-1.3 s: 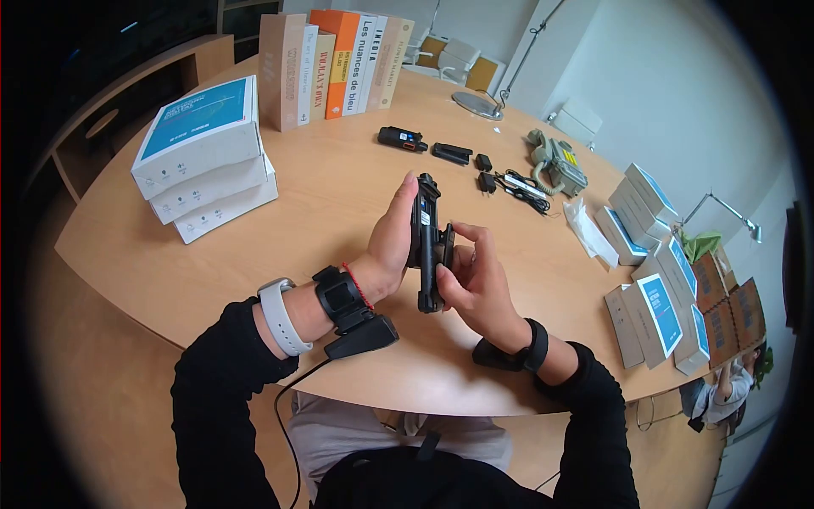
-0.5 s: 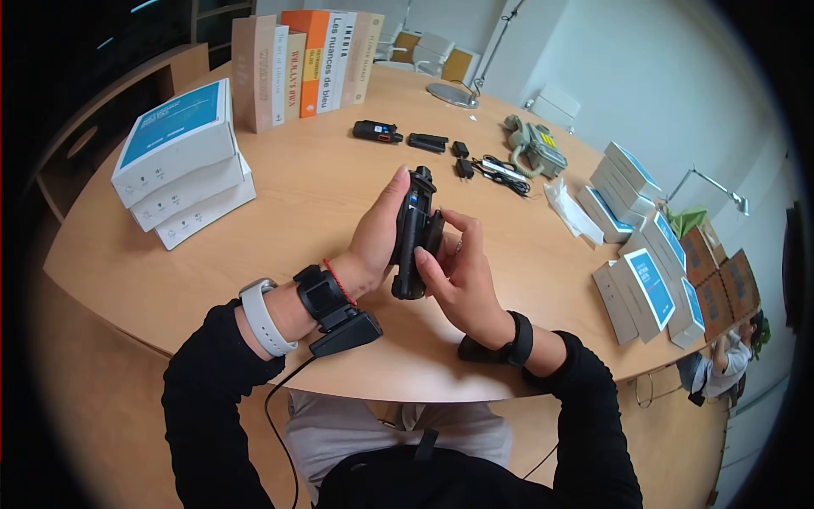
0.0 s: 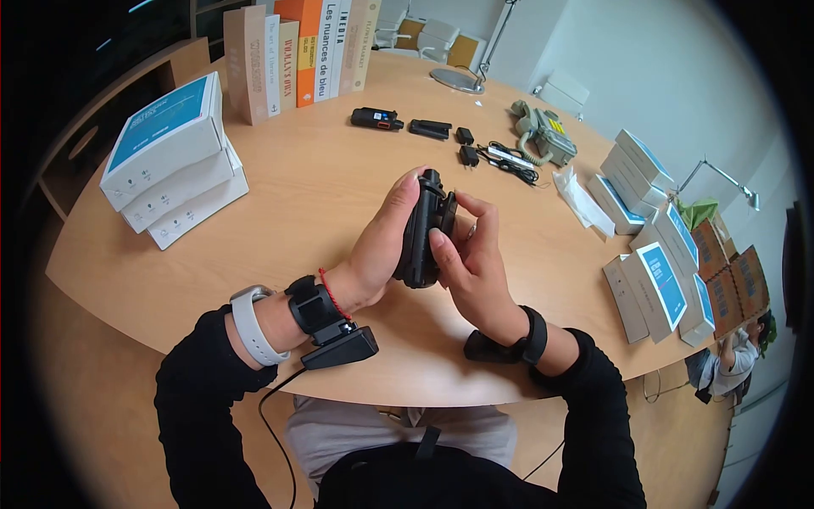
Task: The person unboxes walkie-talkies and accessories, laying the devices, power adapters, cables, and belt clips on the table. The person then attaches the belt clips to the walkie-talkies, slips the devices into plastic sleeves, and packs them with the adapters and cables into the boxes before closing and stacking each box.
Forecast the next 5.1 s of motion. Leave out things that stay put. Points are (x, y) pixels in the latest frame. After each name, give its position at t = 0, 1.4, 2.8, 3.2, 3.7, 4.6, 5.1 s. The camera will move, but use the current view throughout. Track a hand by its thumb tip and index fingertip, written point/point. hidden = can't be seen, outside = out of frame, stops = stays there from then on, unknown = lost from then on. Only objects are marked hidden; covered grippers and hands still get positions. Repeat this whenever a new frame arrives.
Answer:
black walkie-talkie: (420, 232) (389, 203) (368, 175) (366, 173) (376, 145) (386, 174) (381, 171)
black battery pack with belt clip: (431, 237) (398, 206) (369, 166) (368, 162) (386, 138) (403, 174) (398, 174)
translucent white plastic sleeve: (580, 201) (575, 193) (423, 303) (431, 290) (456, 262) (432, 208) (427, 214)
left hand: (405, 175)/(433, 174) (401, 169)/(406, 180) (342, 139)/(369, 150) (340, 135)/(366, 143) (341, 105)/(368, 103) (394, 145)/(384, 151) (377, 140)/(368, 143)
right hand: (431, 237)/(452, 200) (586, 192)/(588, 196) (449, 281)/(444, 269) (419, 327)/(401, 318) (461, 235)/(454, 224) (425, 209)/(443, 174) (400, 227)/(422, 173)

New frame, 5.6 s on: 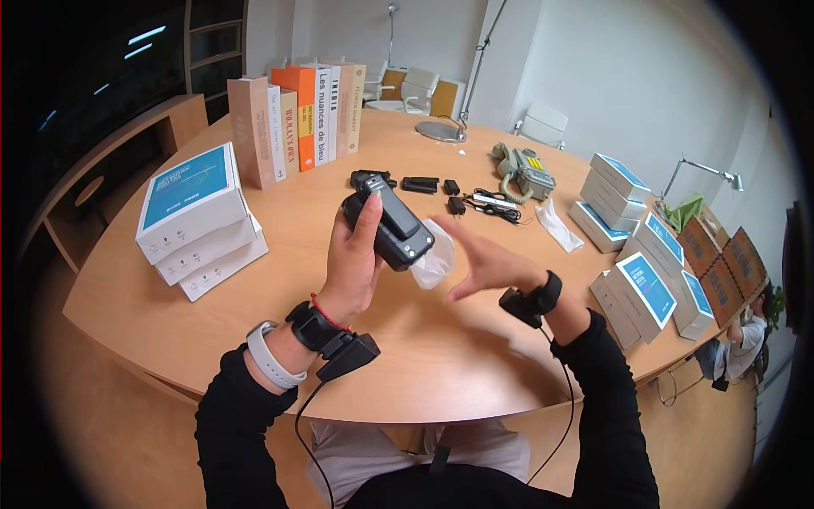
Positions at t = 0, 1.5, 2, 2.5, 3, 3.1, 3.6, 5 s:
black walkie-talkie: (389, 225) (419, 165) (428, 168) (436, 180) (438, 181) (443, 185) (447, 194) (477, 231)
black battery pack with belt clip: (399, 221) (432, 168) (439, 171) (448, 184) (449, 187) (455, 191) (458, 200) hidden
translucent white plastic sleeve: (434, 258) (457, 253) (453, 269) (467, 266) (467, 251) (467, 252) (475, 259) (487, 317)
left hand: (370, 196)/(380, 195) (411, 132)/(407, 133) (424, 134)/(420, 136) (442, 153)/(433, 150) (444, 156)/(434, 151) (449, 160)/(437, 152) (456, 166)/(444, 160) (500, 222)/(494, 217)
right hand: (446, 302)/(429, 218) (434, 280)/(463, 202) (457, 236)/(458, 224) (481, 216)/(478, 222) (476, 219)/(469, 207) (472, 226)/(465, 200) (488, 249)/(491, 227) (497, 232)/(507, 224)

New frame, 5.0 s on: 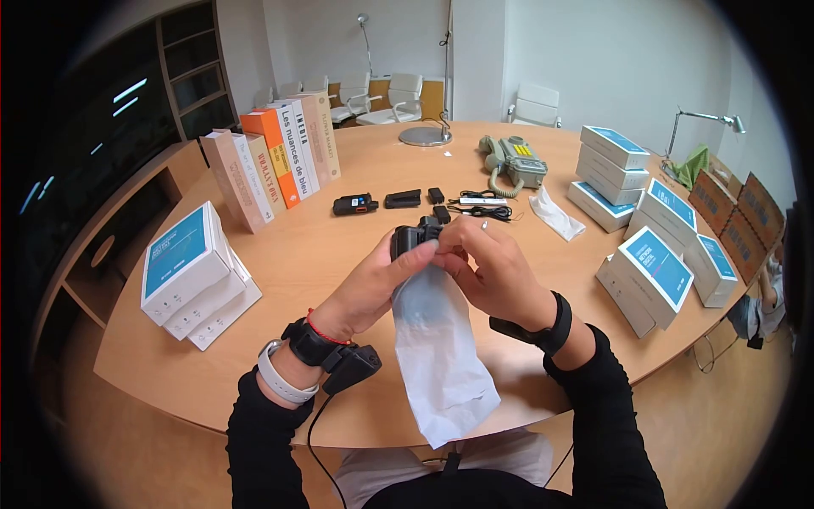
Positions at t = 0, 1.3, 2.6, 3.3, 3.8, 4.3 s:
black walkie-talkie: (418, 261) (417, 255) (436, 265) (385, 221) (375, 258) (335, 266)
translucent white plastic sleeve: (439, 350) (447, 314) (467, 294) (411, 257) (378, 249) (331, 247)
left hand: (434, 251)/(443, 238) (437, 284)/(428, 213) (448, 263)/(438, 226) (416, 242)/(407, 206) (371, 209)/(381, 184) (300, 180)/(337, 183)
right hand: (442, 257)/(447, 249) (454, 251)/(457, 242) (458, 236)/(463, 230) (426, 192)/(422, 181) (383, 164)/(387, 152) (358, 200)/(369, 156)

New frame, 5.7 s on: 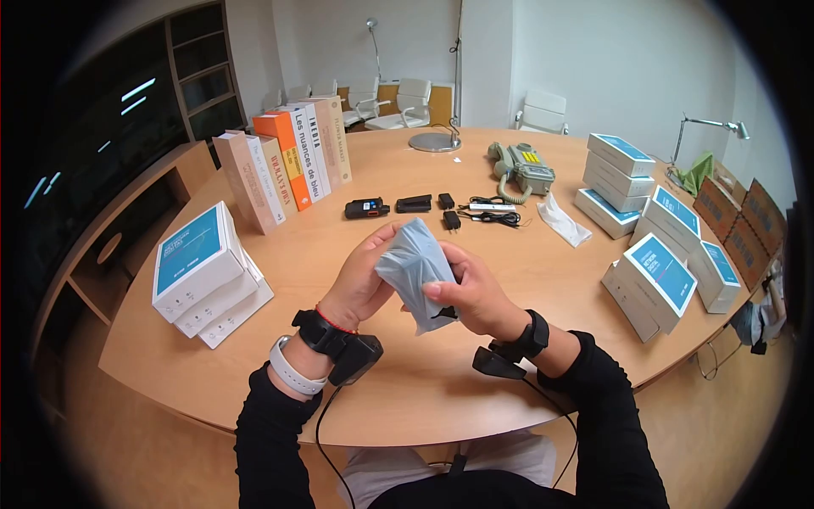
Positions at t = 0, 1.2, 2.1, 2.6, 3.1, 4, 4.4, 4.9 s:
black walkie-talkie: (421, 274) (402, 235) (401, 235) (214, 283) (436, 369) (496, 349) (506, 352) (506, 361)
translucent white plastic sleeve: (418, 272) (403, 232) (402, 230) (212, 274) (437, 363) (495, 349) (504, 349) (505, 359)
white cardboard box with blue lid: (656, 279) (660, 280) (604, 306) (494, 378) (486, 357) (486, 352) (486, 352) (477, 356)
left hand: (402, 231)/(417, 224) (403, 219)/(412, 210) (410, 222)/(413, 208) (182, 326)/(208, 243) (457, 364)/(452, 339) (506, 319)/(512, 330) (493, 343)/(468, 365) (418, 331)/(419, 293)
right hand: (422, 290)/(408, 256) (667, 320)/(681, 287) (614, 344)/(611, 333) (481, 295)/(478, 282) (544, 204)/(545, 177) (506, 379)/(495, 306) (514, 379)/(495, 326) (514, 389)/(489, 342)

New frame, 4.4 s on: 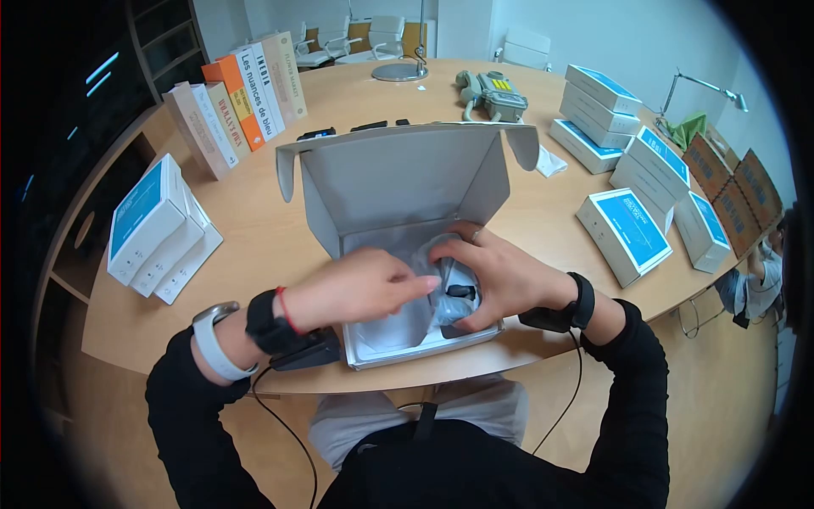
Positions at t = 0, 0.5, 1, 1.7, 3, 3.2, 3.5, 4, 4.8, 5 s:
black walkie-talkie: (455, 288) (459, 298) (461, 301) (390, 295) stops
translucent white plastic sleeve: (454, 284) (458, 295) (460, 298) (389, 293) stops
white cardboard box with blue lid: (417, 293) (420, 291) (413, 289) (361, 285) (346, 279) (349, 280) (355, 286) stops
left hand: (431, 276)/(406, 301) (353, 264)/(356, 222) (339, 241)/(346, 222) (276, 235)/(284, 226) (283, 231)/(285, 216) (282, 233)/(284, 218) (282, 230)/(282, 220) (283, 231)/(282, 219) (282, 232)/(282, 217) (281, 233)/(284, 223)
right hand: (462, 319)/(437, 256) (466, 331)/(435, 276) (454, 330)/(438, 276) (494, 303)/(491, 273) (719, 377)/(731, 380) (669, 441)/(691, 442) (598, 262)/(594, 254) (566, 356)/(579, 368) (494, 107)/(484, 106) (479, 152)/(480, 151)

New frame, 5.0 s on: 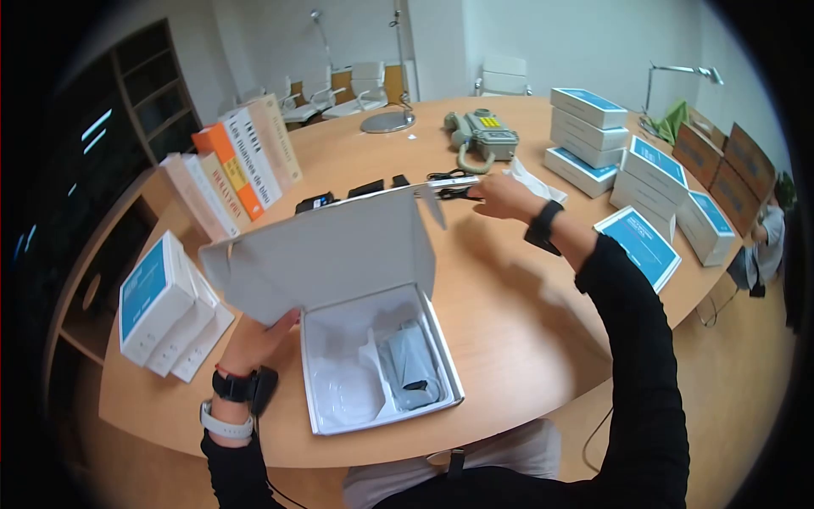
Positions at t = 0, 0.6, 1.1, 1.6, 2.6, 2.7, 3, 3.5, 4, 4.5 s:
bundled black cable: (458, 193) (443, 192) (452, 178) (346, 354) (338, 334) (335, 337) (328, 345) (355, 329) stops
black power adapter: hidden (410, 203) (410, 203) (410, 203) (410, 203) (410, 203) (410, 203) (410, 203) (410, 203) (439, 202)
left hand: (294, 315)/(296, 303) (290, 311)/(294, 310) (289, 310)/(293, 309) (291, 310)/(292, 314) (288, 310)/(291, 321) (289, 308)/(292, 320) (288, 310)/(290, 320) (289, 311)/(291, 316) (285, 311)/(288, 316) (283, 307)/(287, 321)
right hand: (480, 203)/(481, 200) (464, 193)/(462, 190) (470, 188)/(468, 187) (405, 350)/(394, 333) (366, 325)/(359, 322) (349, 326)/(342, 323) (346, 352)/(339, 345) (424, 335)/(403, 317) (421, 192)/(427, 191) (431, 206)/(442, 207)

